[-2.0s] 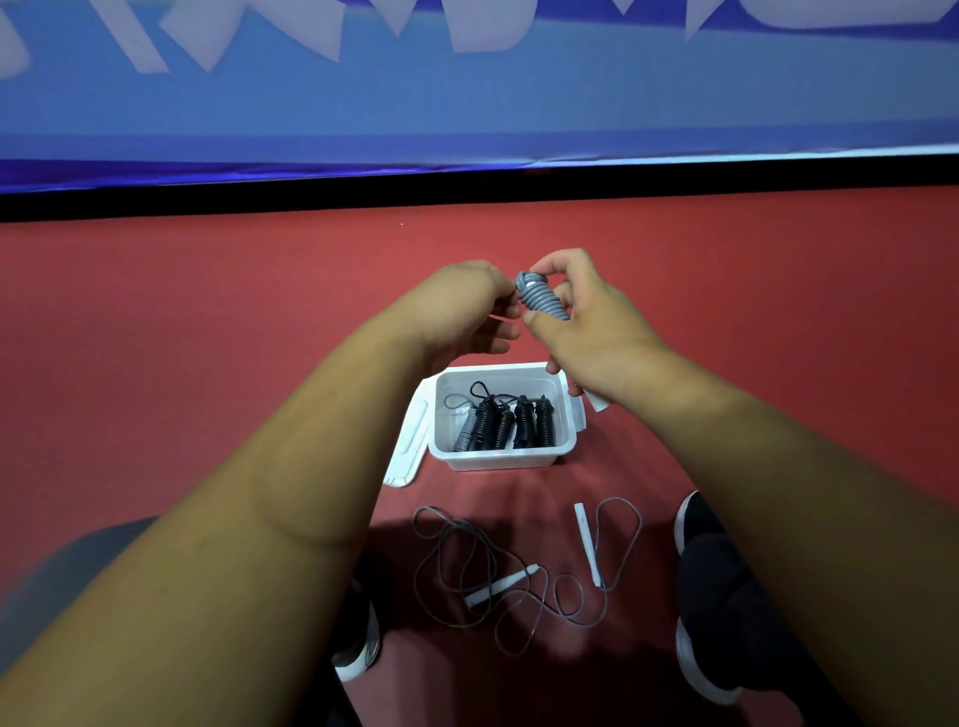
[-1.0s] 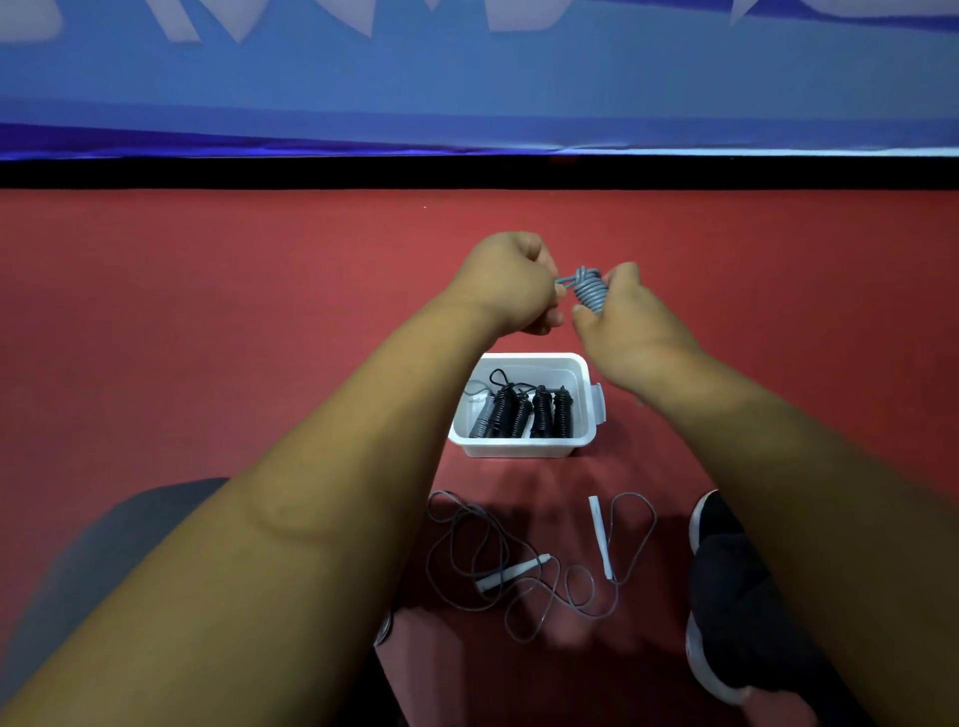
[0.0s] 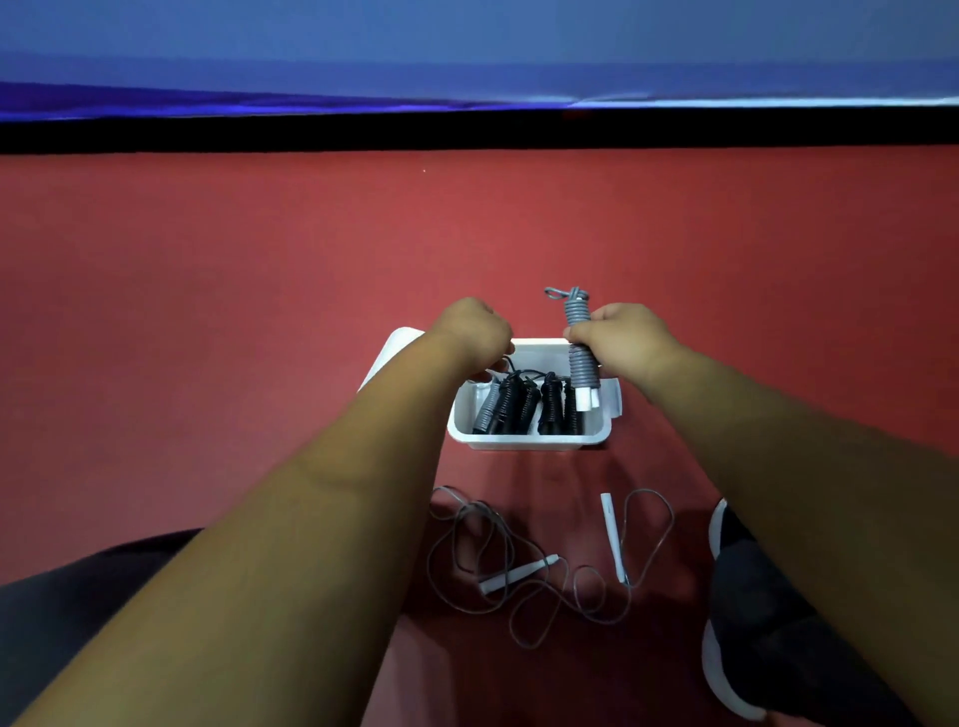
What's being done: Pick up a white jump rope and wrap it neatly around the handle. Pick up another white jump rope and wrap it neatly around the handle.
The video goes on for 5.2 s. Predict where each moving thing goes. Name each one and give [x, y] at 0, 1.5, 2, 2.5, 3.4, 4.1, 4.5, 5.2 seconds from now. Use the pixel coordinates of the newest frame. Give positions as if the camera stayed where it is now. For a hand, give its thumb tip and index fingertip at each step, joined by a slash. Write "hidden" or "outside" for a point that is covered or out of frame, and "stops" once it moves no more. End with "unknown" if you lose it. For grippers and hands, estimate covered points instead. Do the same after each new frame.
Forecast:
white jump rope with grey cord: [581, 349] [537, 403] stops
white jump rope with grey cord: [542, 567] [542, 567] [530, 563] [542, 521] [552, 525] [558, 515] [566, 504] [563, 401]
left hand: [502, 336]/[511, 347] [448, 511]/[442, 507] [455, 534]/[466, 490] [499, 518]/[484, 495] [513, 522]/[514, 503] [536, 495]/[530, 476] [542, 471]/[528, 469] [569, 332]/[543, 377]
right hand: [564, 338]/[575, 341] [526, 469]/[524, 484] [591, 515]/[588, 498] [606, 515]/[599, 497] [609, 485]/[600, 484] [613, 518]/[621, 497] [617, 533]/[617, 536] [555, 462]/[552, 440]

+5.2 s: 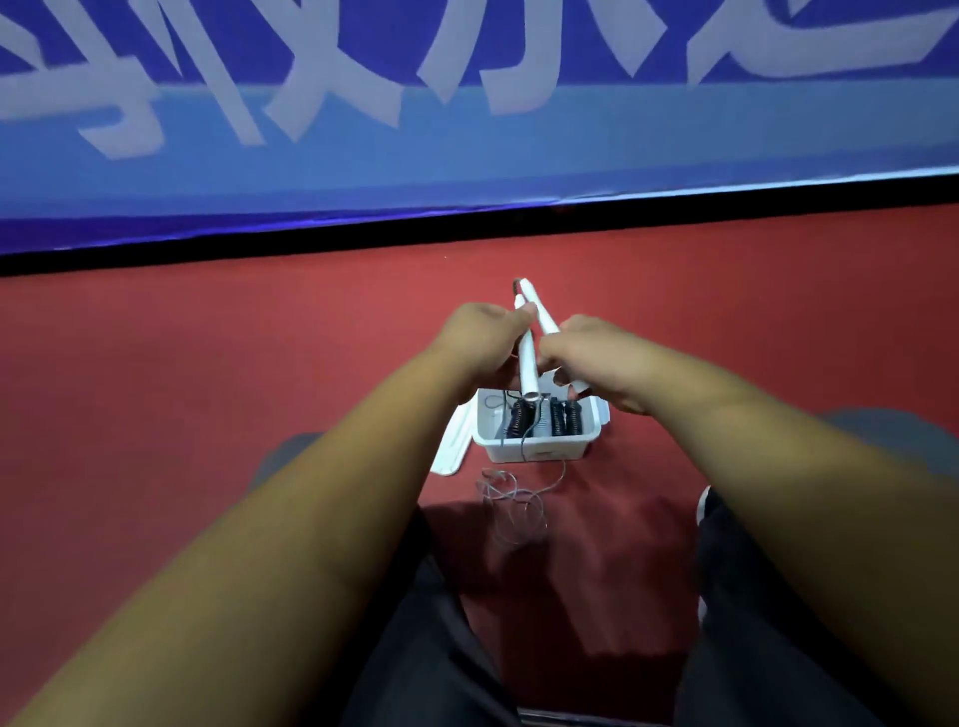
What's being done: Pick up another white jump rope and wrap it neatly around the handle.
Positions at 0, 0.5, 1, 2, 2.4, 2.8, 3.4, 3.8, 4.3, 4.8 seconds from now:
white jump rope with grey cord: [532, 337] [549, 311] [600, 257] [628, 255] [672, 236] [639, 295] [594, 294] [605, 280] [603, 269] [581, 279]
left hand: [534, 309]/[527, 341] [553, 306]/[546, 325] [548, 330]/[551, 329] [531, 237]/[554, 249] [556, 307]/[561, 326] [539, 211]/[558, 261] [551, 317]/[526, 277] [556, 296]/[560, 292] [577, 274]/[574, 262] [568, 271]/[559, 255]
right hand: [530, 366]/[531, 367] [546, 350]/[563, 336] [576, 268]/[590, 291] [591, 253]/[595, 266] [645, 209]/[645, 223] [608, 289]/[596, 314] [583, 320]/[607, 328] [587, 306]/[606, 313] [603, 307]/[586, 297] [562, 309]/[558, 307]

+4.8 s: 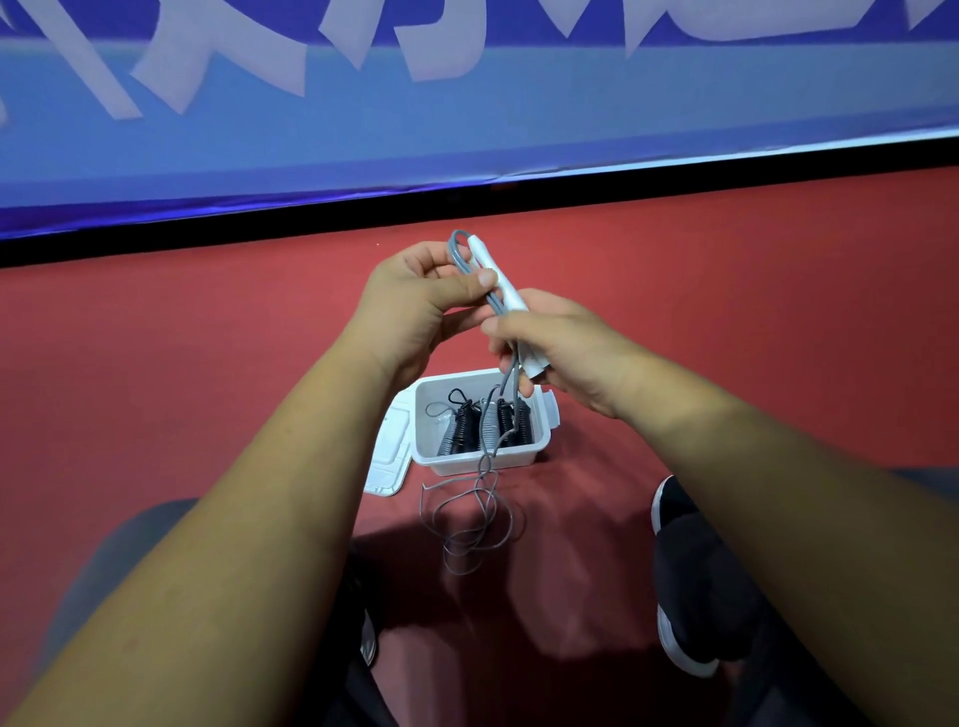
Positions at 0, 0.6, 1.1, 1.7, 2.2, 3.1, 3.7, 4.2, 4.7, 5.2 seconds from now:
white jump rope with grey cord: [503, 300] [513, 300] [517, 274] [618, 208] [552, 244] [492, 389] [495, 405] [513, 392] [498, 301] [552, 259]
left hand: [492, 283]/[480, 262] [488, 285]/[481, 260] [440, 252]/[456, 274] [547, 332]/[559, 349] [477, 320]/[478, 332] [517, 341]/[518, 330] [503, 368]/[521, 369] [492, 363]/[514, 363] [437, 348]/[438, 370] [500, 284]/[508, 306]
right hand: [487, 331]/[484, 325] [474, 340]/[475, 337] [488, 309]/[486, 328] [572, 229]/[562, 240] [524, 278]/[523, 284] [522, 446]/[509, 452] [531, 459]/[527, 472] [529, 439]/[513, 441] [483, 349]/[478, 331] [545, 239]/[527, 267]

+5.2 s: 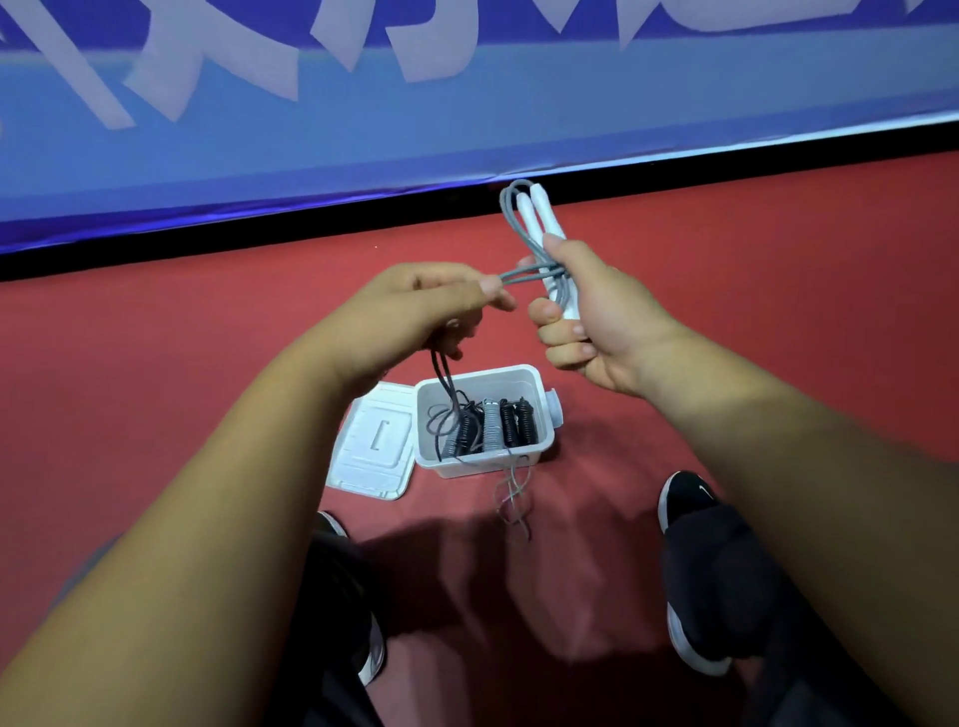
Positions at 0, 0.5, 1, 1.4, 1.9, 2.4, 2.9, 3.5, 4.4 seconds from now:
white jump rope with grey cord: [550, 258] [498, 312] [499, 307] [536, 252] [534, 254] [494, 309] [480, 412] [516, 387] [533, 289]
left hand: [497, 285]/[507, 307] [495, 254]/[506, 287] [499, 252]/[489, 302] [495, 291]/[498, 325] [485, 330]/[499, 351] [465, 349]/[475, 369] [483, 352]/[497, 346] [490, 380]/[507, 374] [487, 306]/[507, 323]
right hand: [542, 238]/[525, 267] [487, 320]/[485, 336] [481, 347]/[493, 345] [522, 275]/[524, 278] [523, 266]/[518, 282] [510, 347]/[548, 363] [505, 457]/[495, 458] [514, 414]/[517, 416] [527, 267]/[514, 310]

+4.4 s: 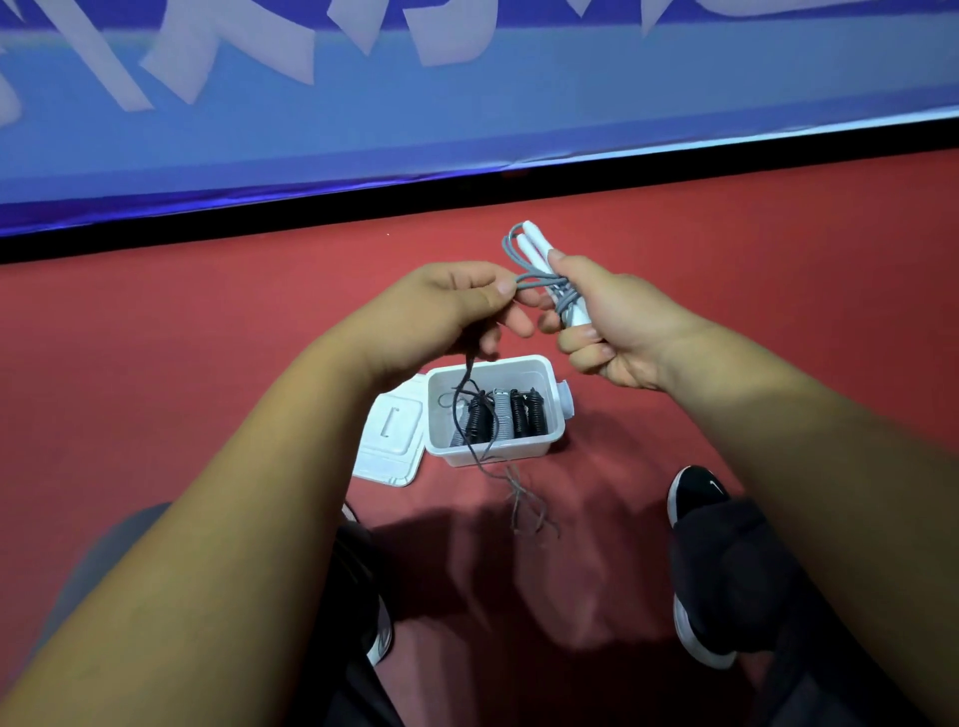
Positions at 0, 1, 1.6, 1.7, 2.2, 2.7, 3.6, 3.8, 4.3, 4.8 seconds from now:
white jump rope with grey cord: [553, 276] [507, 295] [501, 400] [501, 404] [521, 386] [516, 334] [552, 252] [531, 276] [500, 394] [526, 345]
left hand: [507, 291]/[527, 310] [505, 369]/[486, 408] [513, 328]/[508, 328] [515, 329]/[509, 322] [502, 344]/[518, 349] [462, 381]/[470, 393] [478, 352]/[493, 332] [487, 354]/[483, 350] [499, 333]/[503, 316] [479, 337]/[494, 319]
right hand: [547, 254]/[532, 297] [504, 330]/[515, 336] [528, 446]/[517, 447] [529, 447]/[533, 445] [547, 419]/[531, 404] [510, 369]/[509, 368] [550, 256]/[559, 274] [534, 286]/[544, 300] [513, 416]/[505, 434] [508, 347]/[518, 360]

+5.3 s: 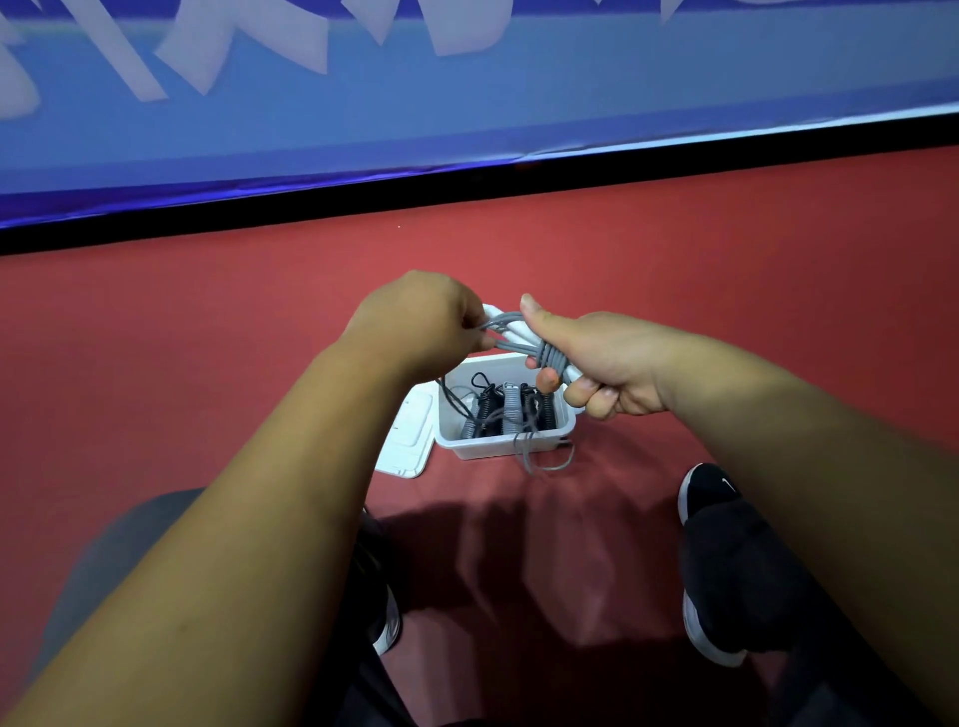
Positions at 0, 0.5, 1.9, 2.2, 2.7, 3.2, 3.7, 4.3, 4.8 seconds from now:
white jump rope with grey cord: [532, 342] [546, 313] [557, 293] [562, 285] [544, 295] [533, 301] [513, 384] [552, 344] [536, 327]
left hand: [491, 337]/[464, 342] [524, 321]/[508, 333] [522, 333]/[512, 373] [525, 327]/[520, 366] [501, 373]/[526, 361] [515, 356]/[498, 367] [507, 337]/[522, 317] [498, 343]/[531, 334] [482, 351]/[482, 368]
right hand: [520, 294]/[530, 362] [539, 279]/[547, 331] [558, 291]/[552, 299] [563, 283]/[555, 292] [529, 286]/[523, 307] [524, 298]/[526, 321] [528, 411]/[508, 422] [534, 355]/[546, 370] [528, 284]/[529, 337]

